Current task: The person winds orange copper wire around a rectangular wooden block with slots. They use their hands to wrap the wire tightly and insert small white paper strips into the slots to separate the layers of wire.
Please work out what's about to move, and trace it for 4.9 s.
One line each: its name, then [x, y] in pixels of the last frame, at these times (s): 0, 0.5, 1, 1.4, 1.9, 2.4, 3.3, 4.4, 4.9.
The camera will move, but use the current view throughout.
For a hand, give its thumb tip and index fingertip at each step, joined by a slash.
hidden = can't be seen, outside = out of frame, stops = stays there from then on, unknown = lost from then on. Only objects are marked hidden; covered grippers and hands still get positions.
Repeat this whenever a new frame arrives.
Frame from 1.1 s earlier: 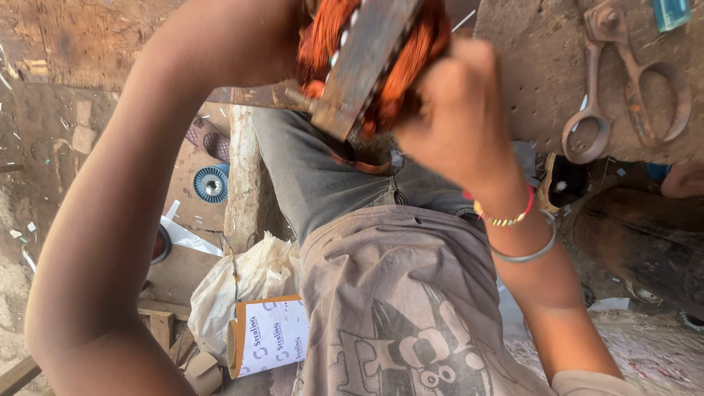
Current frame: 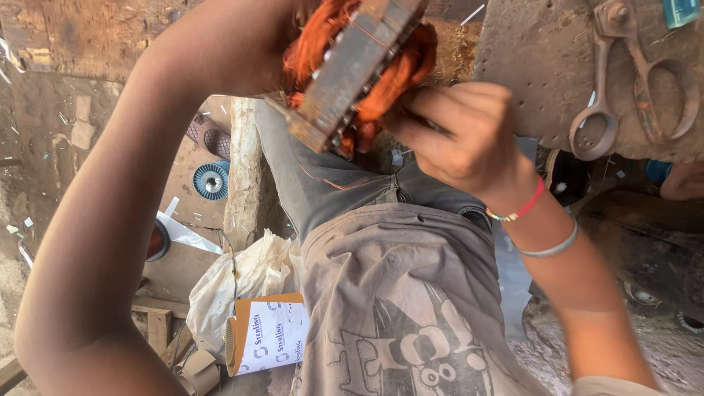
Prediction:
left hand: [326, 68]/[339, 24] [318, 61]/[320, 20] [324, 74]/[336, 38] [328, 80]/[336, 32] [335, 82]/[339, 38] [341, 81]/[353, 42] [325, 80]/[334, 47] [338, 68]/[335, 46] [337, 56]/[334, 39]
right hand: [407, 116]/[389, 115] [362, 115]/[383, 107] [366, 106]/[408, 117] [379, 99]/[415, 108] [408, 109]/[405, 112] [421, 143]/[399, 132] [377, 109]/[418, 115] [386, 132]/[376, 117] [381, 147]/[374, 111]

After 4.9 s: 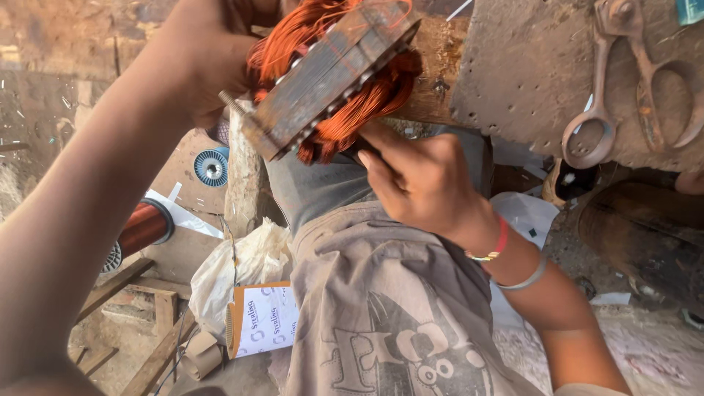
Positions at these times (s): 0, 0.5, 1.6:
left hand: [318, 61]/[315, 41] [321, 74]/[334, 30] [325, 85]/[343, 36]
right hand: [367, 158]/[358, 120] [373, 153]/[364, 146] [360, 93]/[409, 106]

